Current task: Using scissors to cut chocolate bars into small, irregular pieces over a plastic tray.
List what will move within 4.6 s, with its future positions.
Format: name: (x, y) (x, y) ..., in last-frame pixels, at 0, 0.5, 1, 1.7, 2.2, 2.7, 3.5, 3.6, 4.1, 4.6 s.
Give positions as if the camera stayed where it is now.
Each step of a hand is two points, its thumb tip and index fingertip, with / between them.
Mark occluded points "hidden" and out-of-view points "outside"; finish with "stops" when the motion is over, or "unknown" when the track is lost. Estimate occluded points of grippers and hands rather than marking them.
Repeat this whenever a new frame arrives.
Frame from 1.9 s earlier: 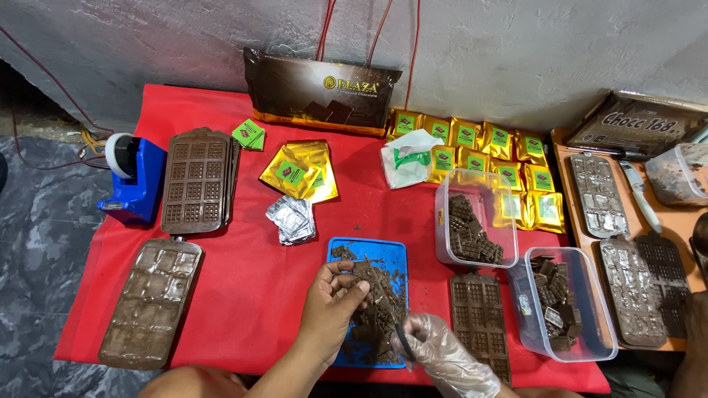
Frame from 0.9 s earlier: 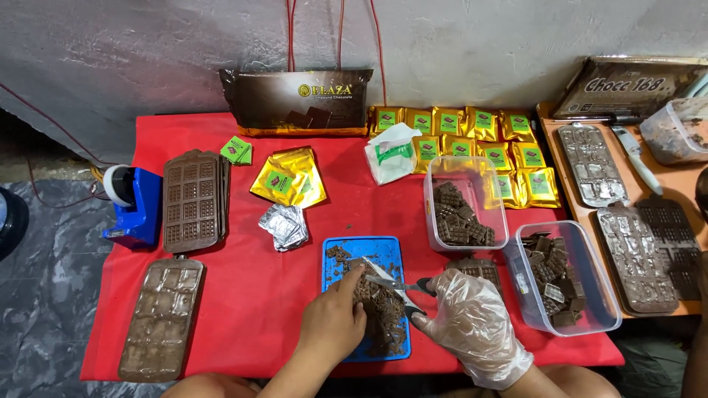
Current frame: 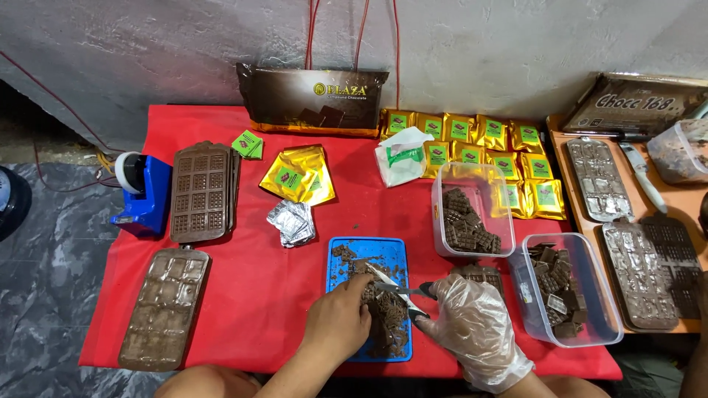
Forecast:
black-handled scissors: (399, 291) (409, 274) stops
small chocolate bar piece: (368, 287) (360, 286) (357, 284) (387, 294) (445, 260) hidden hidden hidden hidden hidden
left hand: (361, 308)/(369, 278) (368, 293)/(363, 278) (367, 288)/(367, 277) (381, 300)/(388, 288) (368, 294)/(369, 271) (372, 297)/(369, 279) (342, 300)/(345, 270) (343, 300)/(346, 271) (352, 298)/(348, 272) (383, 298)/(368, 328)
right hand: (416, 316)/(429, 290) (420, 300)/(441, 290) (424, 301)/(430, 305) (397, 299)/(399, 308) (455, 260)/(450, 262) (476, 201)/(468, 202) (391, 328)/(395, 312) (378, 341)/(393, 316) (377, 330)/(394, 340) (397, 315)/(393, 306)

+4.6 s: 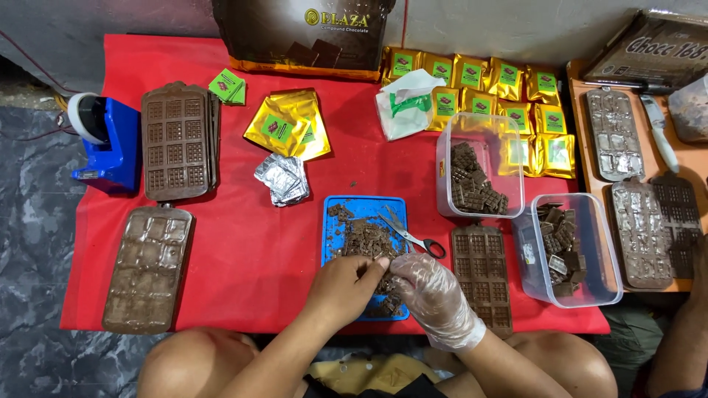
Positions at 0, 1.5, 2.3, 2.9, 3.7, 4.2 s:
black-handled scissors: (406, 237) (410, 243) (398, 256) (407, 273) (396, 277) (388, 281)
small chocolate bar piece: (382, 272) (370, 258) (357, 249) (364, 251) (358, 241) (350, 235)
left hand: (383, 259)/(366, 290) (370, 263)/(374, 250) (363, 256)/(355, 238) (356, 269)/(361, 222) (361, 247)/(356, 234) (355, 240)/(355, 224)
right hand: (397, 277)/(393, 268) (433, 263)/(443, 260) (409, 285)/(429, 269) (413, 288)/(424, 305) (399, 290)/(398, 304) (394, 297)/(387, 310)

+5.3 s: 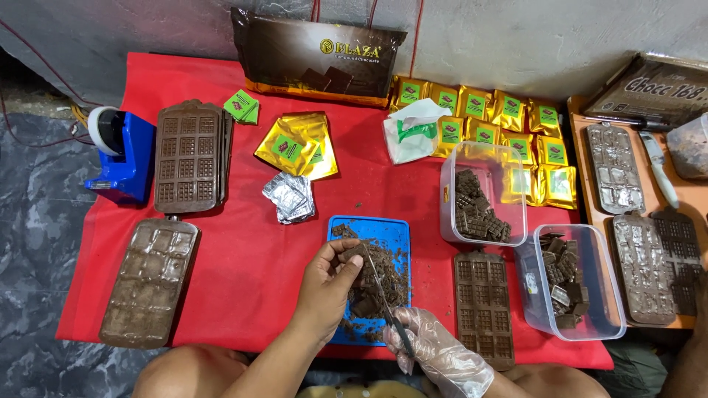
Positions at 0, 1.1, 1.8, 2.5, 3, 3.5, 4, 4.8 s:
left hand: (358, 259)/(360, 244) (362, 264)/(358, 244) (361, 263)/(354, 244) (362, 264)/(354, 247) (361, 262)/(353, 249) (348, 259)/(349, 229) (357, 260)/(350, 250) (357, 260)/(356, 250)
right hand: (391, 331)/(398, 340) (402, 316)/(393, 329) (393, 317)/(395, 334) (395, 312)/(393, 327) (394, 318)/(394, 335) (392, 316)/(392, 336) (389, 313)/(383, 340) (392, 316)/(389, 340)

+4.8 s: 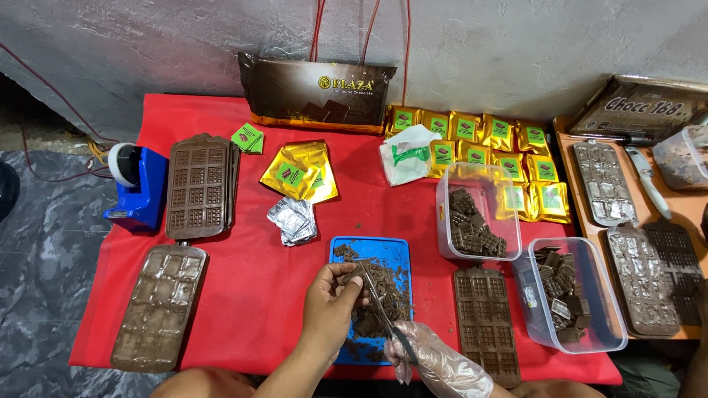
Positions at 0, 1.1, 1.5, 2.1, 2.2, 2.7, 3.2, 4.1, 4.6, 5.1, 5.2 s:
right hand: (393, 333)/(392, 357) (393, 331)/(398, 356) (405, 346)/(398, 342) (390, 338)/(401, 350) (395, 331)/(402, 347) (391, 338)/(399, 353) (405, 339)/(393, 333) (396, 326)/(399, 351) (384, 339)/(395, 349) (392, 328)/(395, 346) (398, 321)/(399, 343)

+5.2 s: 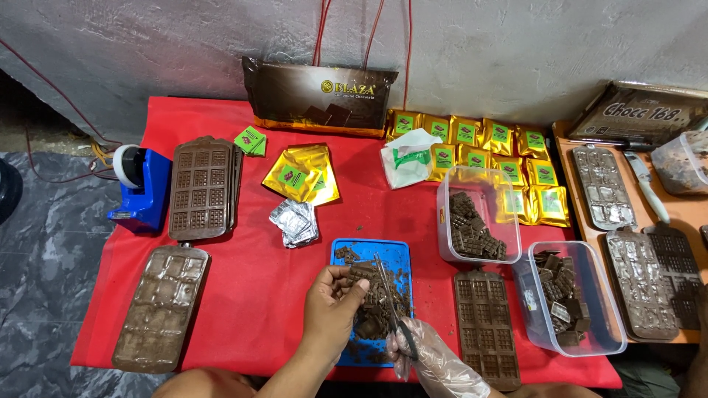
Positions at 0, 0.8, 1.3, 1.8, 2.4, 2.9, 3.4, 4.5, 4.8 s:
black-handled scissors: (395, 310) (386, 316) stops
left hand: (364, 283)/(355, 275) (359, 275)/(361, 284) (359, 276)/(359, 288) stops
right hand: (399, 323)/(399, 345) (389, 338)/(394, 353) (393, 342)/(399, 356) (401, 350)/(401, 358) (395, 347)/(399, 353) (396, 348)/(396, 358) (397, 347)/(399, 351) (401, 350)/(402, 354) (396, 345)/(401, 352)

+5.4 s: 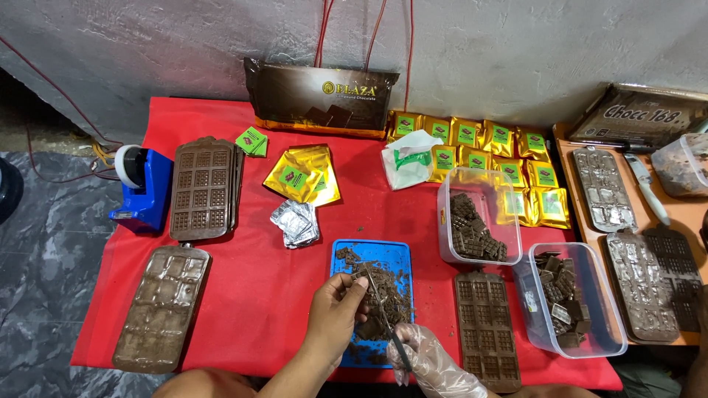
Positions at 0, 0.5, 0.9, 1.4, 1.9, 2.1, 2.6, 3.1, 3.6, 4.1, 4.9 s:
black-handled scissors: (385, 316) (393, 314) (384, 316) (384, 316) (393, 312) (401, 309) (387, 314) stops
right hand: (397, 348)/(403, 356) (391, 342)/(394, 354) (396, 347)/(399, 352) (401, 346)/(397, 354) (400, 341)/(404, 349) (415, 334)/(414, 341) (393, 340)/(396, 351) (391, 342)/(395, 356) (404, 346)/(401, 332) (400, 343)/(401, 354) (403, 345)/(406, 352)

